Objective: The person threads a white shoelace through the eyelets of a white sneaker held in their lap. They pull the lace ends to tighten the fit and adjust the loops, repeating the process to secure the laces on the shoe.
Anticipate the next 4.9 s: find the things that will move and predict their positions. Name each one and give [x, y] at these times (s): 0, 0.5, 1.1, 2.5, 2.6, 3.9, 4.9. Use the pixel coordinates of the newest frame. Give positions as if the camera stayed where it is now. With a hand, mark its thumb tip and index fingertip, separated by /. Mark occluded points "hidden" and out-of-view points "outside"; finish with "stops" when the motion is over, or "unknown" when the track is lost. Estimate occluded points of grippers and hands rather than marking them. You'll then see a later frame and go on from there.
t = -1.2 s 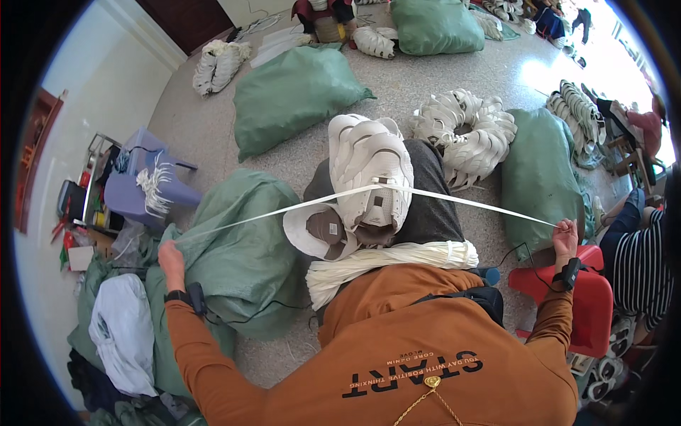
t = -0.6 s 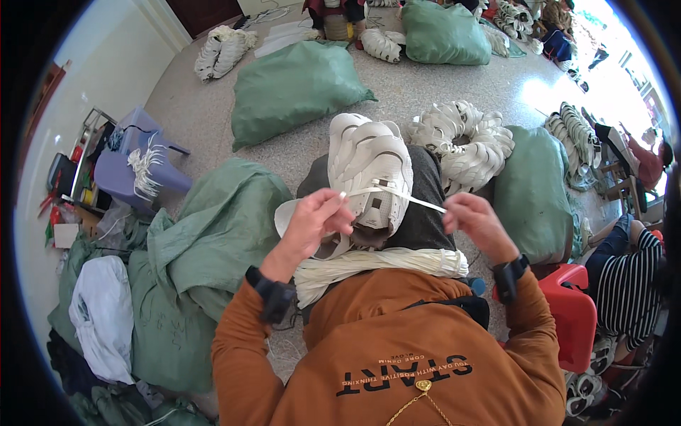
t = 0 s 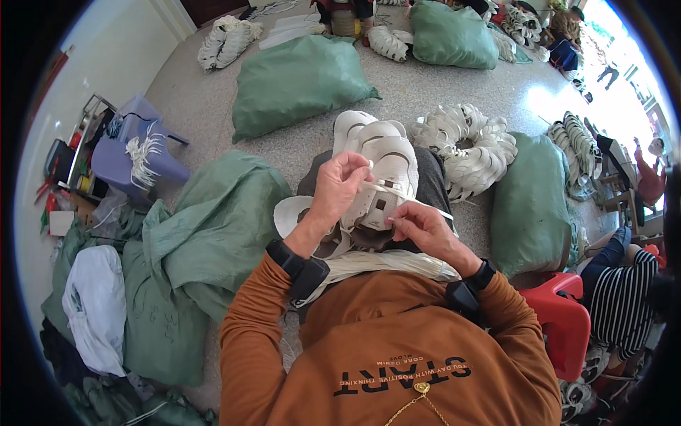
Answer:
left hand: [369, 169]/[369, 167] [336, 198]/[340, 196] [323, 205]/[332, 206] [374, 196]/[372, 189] [380, 208]/[377, 196] [386, 200]/[395, 194] [325, 229]/[323, 220]
right hand: [396, 222]/[393, 223] [382, 214]/[380, 213] [381, 210]/[383, 207] [411, 202]/[411, 200] [410, 201]/[410, 199] [398, 204]/[413, 198] [397, 193]/[403, 184]

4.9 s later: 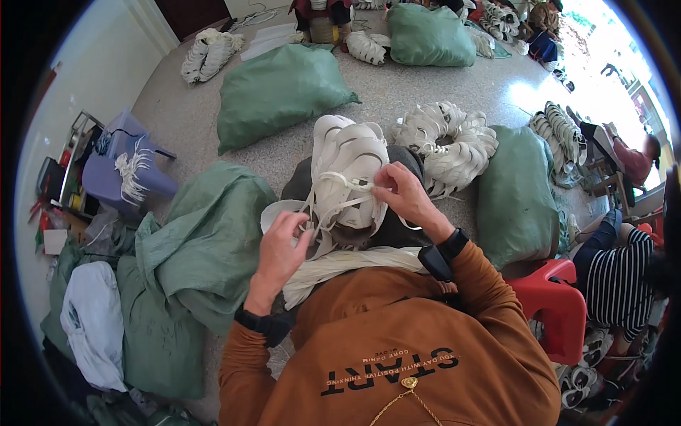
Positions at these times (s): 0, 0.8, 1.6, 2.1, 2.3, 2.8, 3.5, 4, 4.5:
white shoelace: [358, 186] [369, 193] [360, 195] [356, 189] [355, 185] [353, 188] [370, 192] [361, 192] [361, 193]
left hand: [309, 231]/[306, 222] [355, 207]/[357, 191] [249, 289]/[247, 290] [334, 231]/[326, 214] [353, 199]/[350, 183] [346, 191]/[343, 187] [348, 186]/[351, 174] [350, 195]/[344, 196] [350, 209]/[344, 201]
right hand: [376, 192]/[381, 182] [385, 202]/[390, 200] [380, 203]/[383, 195] [373, 209]/[372, 201] [368, 205]/[364, 197] [369, 198]/[376, 199] [421, 200]/[420, 191] [371, 196]/[386, 200] [370, 202]/[381, 205]

